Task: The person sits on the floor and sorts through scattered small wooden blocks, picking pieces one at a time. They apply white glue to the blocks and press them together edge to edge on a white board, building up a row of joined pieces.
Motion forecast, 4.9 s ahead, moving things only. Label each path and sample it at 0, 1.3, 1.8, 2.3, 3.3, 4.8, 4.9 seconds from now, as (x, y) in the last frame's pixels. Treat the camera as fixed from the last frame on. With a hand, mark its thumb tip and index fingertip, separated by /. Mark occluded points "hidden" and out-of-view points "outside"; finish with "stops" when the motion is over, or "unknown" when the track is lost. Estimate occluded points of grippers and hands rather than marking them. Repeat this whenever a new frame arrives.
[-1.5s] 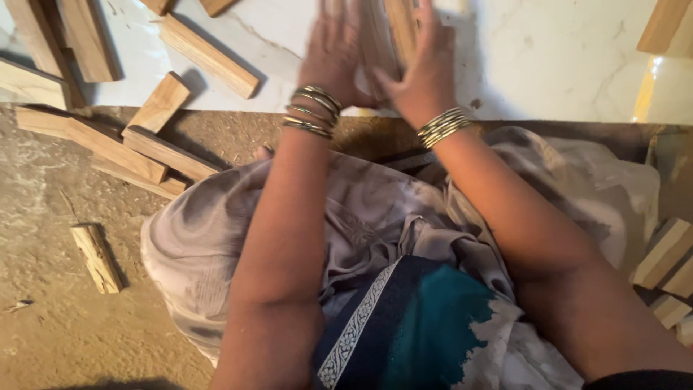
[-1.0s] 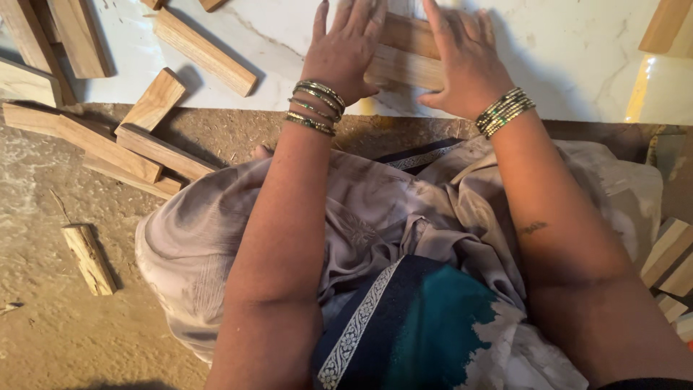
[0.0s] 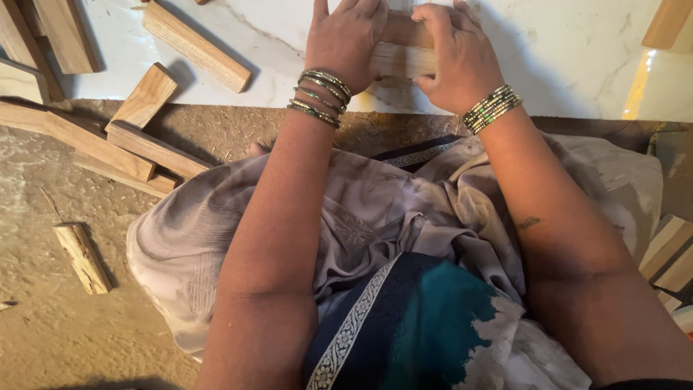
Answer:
glued pair of wooden blocks: (406, 46) (377, 49) (534, 57) (663, 102) hidden (691, 82) (691, 82)
left hand: (375, 70)/(379, 5) (351, 21)/outside outside outside unknown
right hand: (415, 75)/(419, 16) (391, 79)/outside (528, 94)/(538, 23) (651, 129)/(680, 84) (569, 104)/(594, 60) (443, 46)/(443, 9) (450, 38)/(454, 0)

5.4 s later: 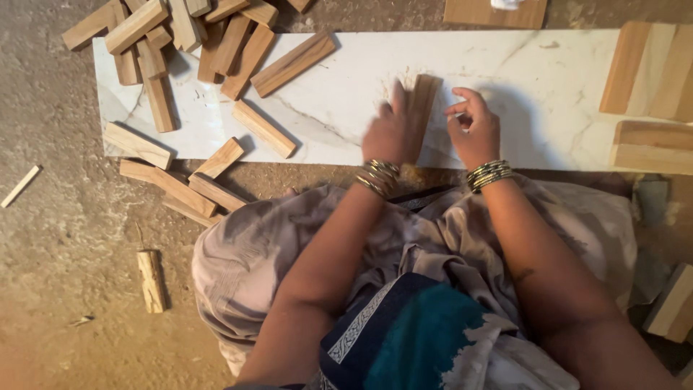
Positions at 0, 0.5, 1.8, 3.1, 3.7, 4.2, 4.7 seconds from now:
golden wooden block with dark grain: (421, 117) (417, 119) (415, 114) (414, 114) (414, 113) (419, 103) (434, 101)
plain brown wooden block: hidden (381, 112) (391, 116) (393, 115) stops
left hand: (417, 120)/(397, 83) (369, 155)/(373, 77) (380, 168)/(387, 77) (383, 166)/(387, 73) (382, 163)/(387, 73) (386, 161)/(387, 72) (408, 116)/(367, 63)
right hand: (451, 117)/(454, 91) (419, 141)/(436, 88) (418, 131)/(425, 85) (428, 127)/(428, 74) (416, 140)/(408, 83) (414, 155)/(434, 79) (442, 127)/(457, 75)

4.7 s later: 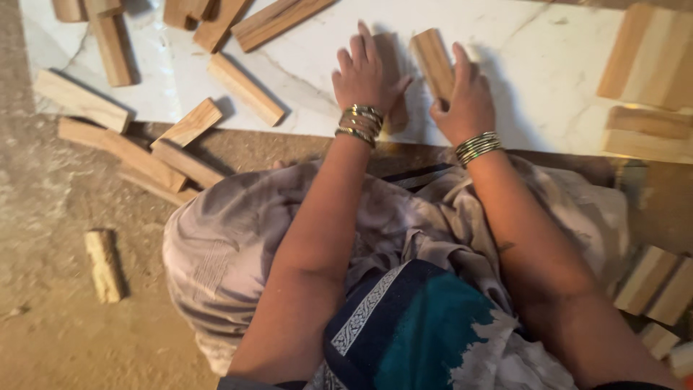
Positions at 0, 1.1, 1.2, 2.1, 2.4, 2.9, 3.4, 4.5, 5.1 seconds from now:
plain brown wooden block: (390, 82) (111, 252) (148, 278) (154, 287) (150, 266) (115, 255) (319, 82) (393, 72) (413, 70)
left hand: (401, 89)/(362, 24) (120, 239)/(110, 221) (154, 270)/(145, 256) (141, 289)/(147, 262) (142, 266)/(160, 255) (87, 247)/(109, 219) (294, 68)/(328, 52) (384, 63)/(396, 61) (404, 58)/(420, 59)
right hand: (437, 103)/(459, 46) (682, 298)/outside (677, 288)/outside (555, 143)/(571, 117) outside (588, 168)/(595, 143) (427, 157)/(427, 153) outside (489, 52)/(477, 9)

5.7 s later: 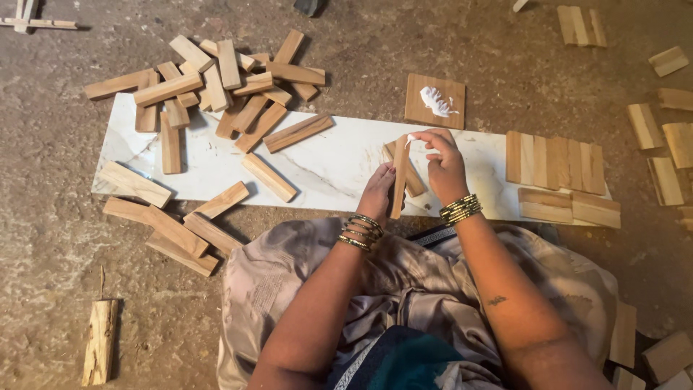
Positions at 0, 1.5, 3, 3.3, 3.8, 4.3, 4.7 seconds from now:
plain brown wooden block: (400, 177) (399, 177) (390, 172) stops
left hand: (392, 167)/(402, 166) (392, 169)/(402, 168) (383, 166)/(393, 162) (381, 165)/(390, 160) stops
right hand: (436, 165)/(414, 139) (434, 175)/(409, 150) (427, 198)/(400, 182) (415, 199)/(391, 177) (423, 209)/(394, 195) (423, 203)/(390, 187) (421, 213)/(394, 199)

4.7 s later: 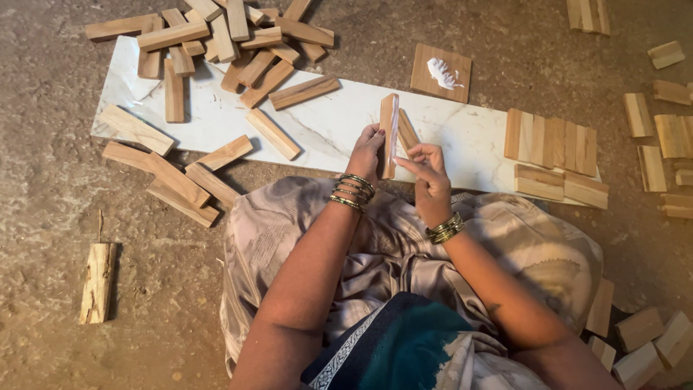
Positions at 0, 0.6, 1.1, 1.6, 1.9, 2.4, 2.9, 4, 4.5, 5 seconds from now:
golden wooden block with dark grain: (408, 133) (408, 133) (408, 133) (408, 133) (408, 133) (408, 133) (408, 133) (412, 165) (415, 157) (421, 149)
plain brown wooden block: (388, 136) (384, 136) (380, 137) (385, 139) (380, 139) (381, 140) (383, 140) (361, 128) (370, 135) (382, 150)
left hand: (383, 128)/(390, 124) (379, 128)/(386, 123) (377, 128)/(382, 123) (380, 131)/(384, 127) (376, 131)/(382, 127) (377, 132)/(381, 128) (378, 133)/(386, 129) (359, 125)/(355, 114) (368, 130)/(366, 119) (385, 143)/(376, 125)
right hand: (421, 177)/(396, 160) (420, 185)/(390, 173) (410, 186)/(386, 179) (415, 171)/(389, 169) (421, 177)/(394, 163) (417, 186)/(384, 173) (429, 178)/(403, 160) (424, 150)/(419, 123) (409, 172)/(421, 140) (407, 160)/(426, 129)

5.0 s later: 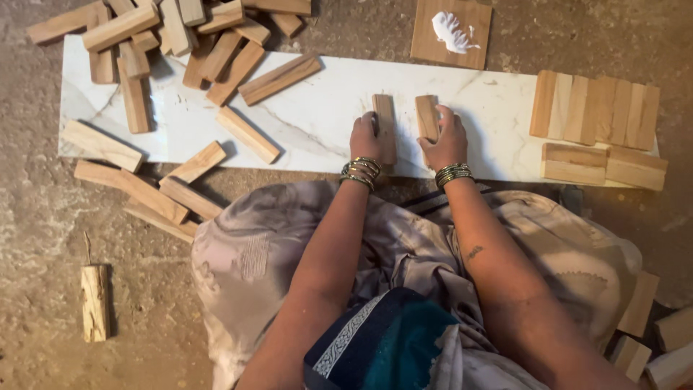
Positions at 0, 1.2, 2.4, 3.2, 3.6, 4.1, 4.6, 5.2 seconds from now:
golden wooden block with dark grain: (429, 126) (404, 130) stops
left hand: (387, 120)/(375, 99) (386, 178)/(377, 99) (388, 178)/(378, 101) (385, 179)/(378, 103) (384, 179)/(378, 103) (384, 178)/(378, 103) (386, 177)/(377, 100) (390, 123)/(357, 67)
right hand: (415, 138)/(436, 99) (405, 133)/(418, 96) (405, 134)/(420, 92) (405, 132)/(422, 89) (405, 131)/(420, 89) (406, 131)/(417, 91) (419, 150)/(400, 126) (483, 70)/(464, 41)

